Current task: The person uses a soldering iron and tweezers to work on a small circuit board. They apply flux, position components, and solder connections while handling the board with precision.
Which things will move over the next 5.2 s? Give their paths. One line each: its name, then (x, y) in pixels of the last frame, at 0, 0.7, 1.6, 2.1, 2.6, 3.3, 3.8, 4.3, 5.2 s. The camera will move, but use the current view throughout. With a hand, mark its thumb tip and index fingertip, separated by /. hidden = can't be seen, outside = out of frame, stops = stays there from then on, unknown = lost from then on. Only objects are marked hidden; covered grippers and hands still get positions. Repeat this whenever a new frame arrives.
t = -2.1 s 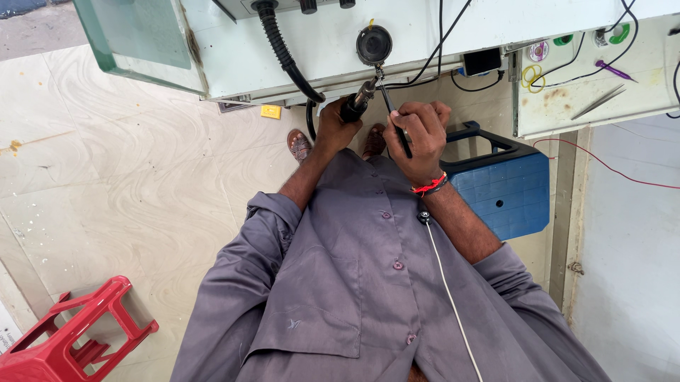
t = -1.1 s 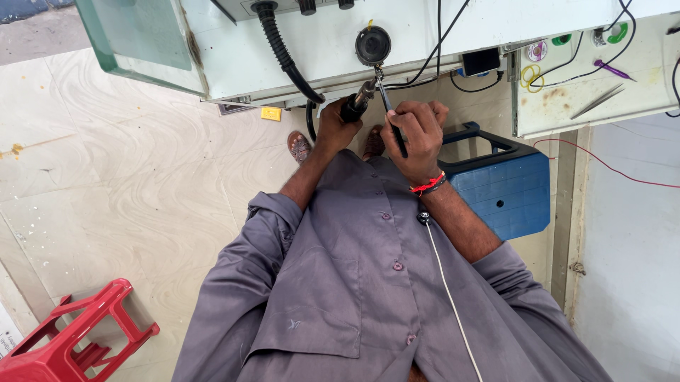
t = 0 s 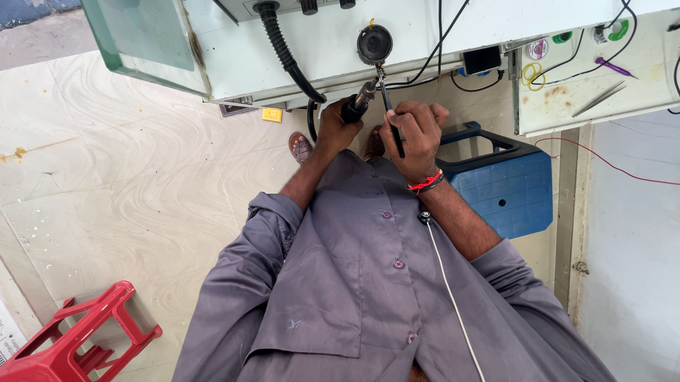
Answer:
hot air gun with black hose: (359, 103) (358, 102) (359, 103) (359, 103) (359, 103) (358, 107) (321, 122) (265, 131) (205, 56)
black tweezers: (391, 118) (393, 116) (396, 115) (398, 112) (400, 108) (423, 100) (435, 98) (438, 94) (449, 97)
tiny metal connector component: hidden hidden hidden hidden hidden (392, 65) (398, 64) (396, 68) (398, 84)
left hand: (359, 123)/(358, 111) (358, 122)/(357, 110) (359, 122)/(357, 112) (359, 122)/(358, 112) (359, 123)/(359, 107) (358, 126)/(357, 115) (333, 139)/(329, 133) (294, 159)/(275, 130) (208, 40)/(194, 38)
right hand: (386, 115)/(390, 120) (389, 115)/(393, 119) (392, 114)/(397, 118) (395, 113)/(400, 118) (396, 109)/(403, 114) (420, 102)/(423, 102) (440, 100)/(441, 102) (447, 97)/(447, 98) (453, 99)/(459, 98)

